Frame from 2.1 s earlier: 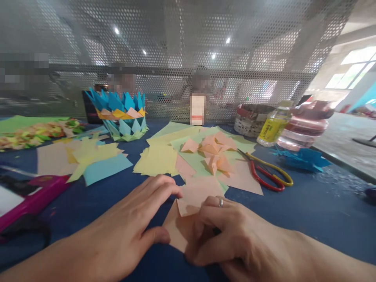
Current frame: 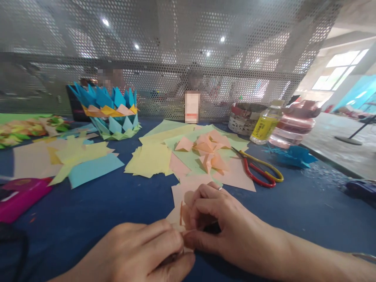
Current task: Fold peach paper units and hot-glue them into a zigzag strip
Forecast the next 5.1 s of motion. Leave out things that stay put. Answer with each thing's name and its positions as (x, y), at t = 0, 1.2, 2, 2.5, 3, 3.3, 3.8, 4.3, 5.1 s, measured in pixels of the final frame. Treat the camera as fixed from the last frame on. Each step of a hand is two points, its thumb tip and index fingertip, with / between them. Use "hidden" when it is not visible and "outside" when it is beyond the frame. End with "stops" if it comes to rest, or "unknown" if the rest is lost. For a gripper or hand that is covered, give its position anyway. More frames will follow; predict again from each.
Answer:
right hand: (188, 237)/(195, 234) (193, 243)/(193, 218) (201, 237)/(196, 212) (198, 244)/(193, 213) (190, 265)/(189, 212) (191, 267)/(187, 211) (191, 263)/(189, 209) (193, 237)/(189, 209) (186, 261)/(189, 214)

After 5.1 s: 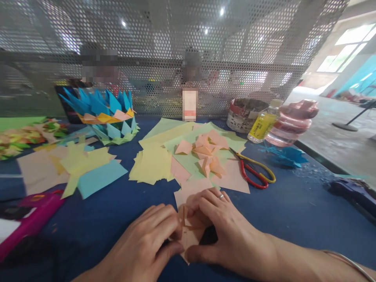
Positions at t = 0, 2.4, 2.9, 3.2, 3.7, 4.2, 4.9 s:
peach paper origami unit: (188, 231) (184, 231) (184, 235) (186, 234) (186, 240) (186, 231) (187, 220)
right hand: (188, 259)/(190, 221) (195, 251)/(203, 261) (192, 269)/(199, 257) (189, 262)/(195, 244) (189, 271)/(191, 236) (191, 242)/(199, 247) (193, 223)/(191, 233)

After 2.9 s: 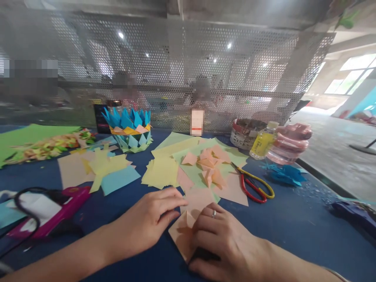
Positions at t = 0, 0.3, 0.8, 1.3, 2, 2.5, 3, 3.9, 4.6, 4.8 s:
peach paper origami unit: (185, 233) (187, 232) (186, 239) (187, 231) (188, 222) (185, 225) (185, 221) (187, 223) (190, 221) (190, 219)
left hand: (178, 208)/(191, 208) (179, 213)/(198, 218) (177, 223)/(190, 229) (177, 224)/(183, 233) (181, 231)/(189, 235) (182, 234)/(191, 237) (180, 233)/(191, 241) (181, 239)/(188, 247) (176, 235)/(188, 241) (174, 226)/(190, 228)
right hand: (190, 263)/(197, 255) (188, 257)/(194, 242) (187, 270)/(191, 236) (191, 243)/(197, 246) (193, 225)/(191, 233) (195, 228)/(187, 239) (196, 228)/(186, 239) (202, 229)/(198, 246) (207, 222)/(190, 221) (202, 223)/(201, 233)

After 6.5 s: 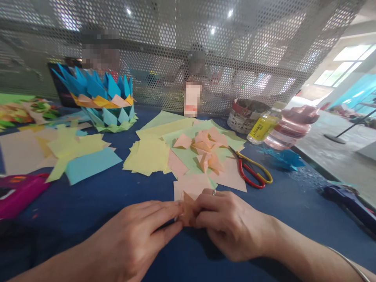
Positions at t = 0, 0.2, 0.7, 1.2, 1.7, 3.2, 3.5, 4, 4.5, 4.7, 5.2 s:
peach paper origami unit: (188, 210) (189, 210) (189, 210) (191, 212) (193, 210) (191, 208) (191, 208) (190, 210) (196, 212) (195, 209) (191, 204)
left hand: (156, 234)/(188, 224) (158, 236)/(189, 225) (168, 244)/(189, 226) (166, 238)/(188, 228) (162, 235)/(188, 226) (181, 248)/(195, 227) (185, 249)/(194, 228) (185, 247)/(193, 229) (185, 246)/(196, 228) (183, 244)/(194, 228) (182, 233)/(191, 217)
right hand: (210, 223)/(192, 232) (205, 223)/(196, 233) (204, 224)/(201, 234) (208, 224)/(207, 236) (212, 208)/(201, 212) (208, 213)/(201, 230) (211, 217)/(195, 229) (206, 219)/(202, 229) (209, 205)/(189, 203) (209, 203)/(200, 206) (202, 213)/(196, 223)

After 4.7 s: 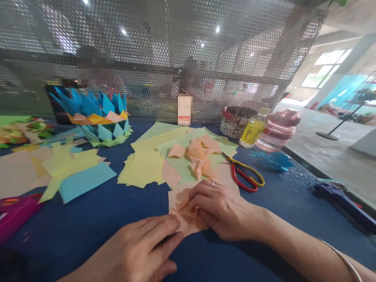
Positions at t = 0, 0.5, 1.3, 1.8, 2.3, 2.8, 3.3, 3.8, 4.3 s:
peach paper origami unit: (188, 218) (183, 213) (184, 212) (183, 213) (184, 213) (184, 212) (188, 210) (182, 211) (184, 212)
left hand: (175, 254)/(188, 237) (174, 243)/(184, 226) (172, 238)/(182, 228) (173, 239)/(181, 231) (175, 253)/(181, 233) (181, 264)/(191, 237) (172, 244)/(186, 225) (171, 208)/(176, 190) (183, 213)/(189, 205)
right hand: (203, 210)/(194, 214) (196, 221)/(189, 232) (193, 220)/(188, 231) (197, 223)/(195, 234) (198, 225)/(198, 236) (199, 229)/(189, 235) (210, 189)/(196, 187) (197, 207)/(189, 195) (192, 208)/(200, 210)

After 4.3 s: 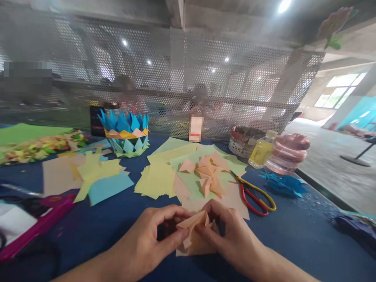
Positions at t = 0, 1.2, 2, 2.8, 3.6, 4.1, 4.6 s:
peach paper origami unit: (193, 228) (191, 216) (190, 218) (188, 231) (189, 236) (190, 237) (187, 238)
left hand: (193, 228)/(197, 221) (182, 214)/(190, 210) (181, 219)/(180, 225) (191, 230)/(191, 226) unknown
right hand: (200, 225)/(207, 228) (202, 208)/(198, 223) (195, 226)/(199, 222) (191, 231)/(200, 244) (193, 229)/(195, 245) (193, 228)/(196, 247) (192, 236)/(193, 252)

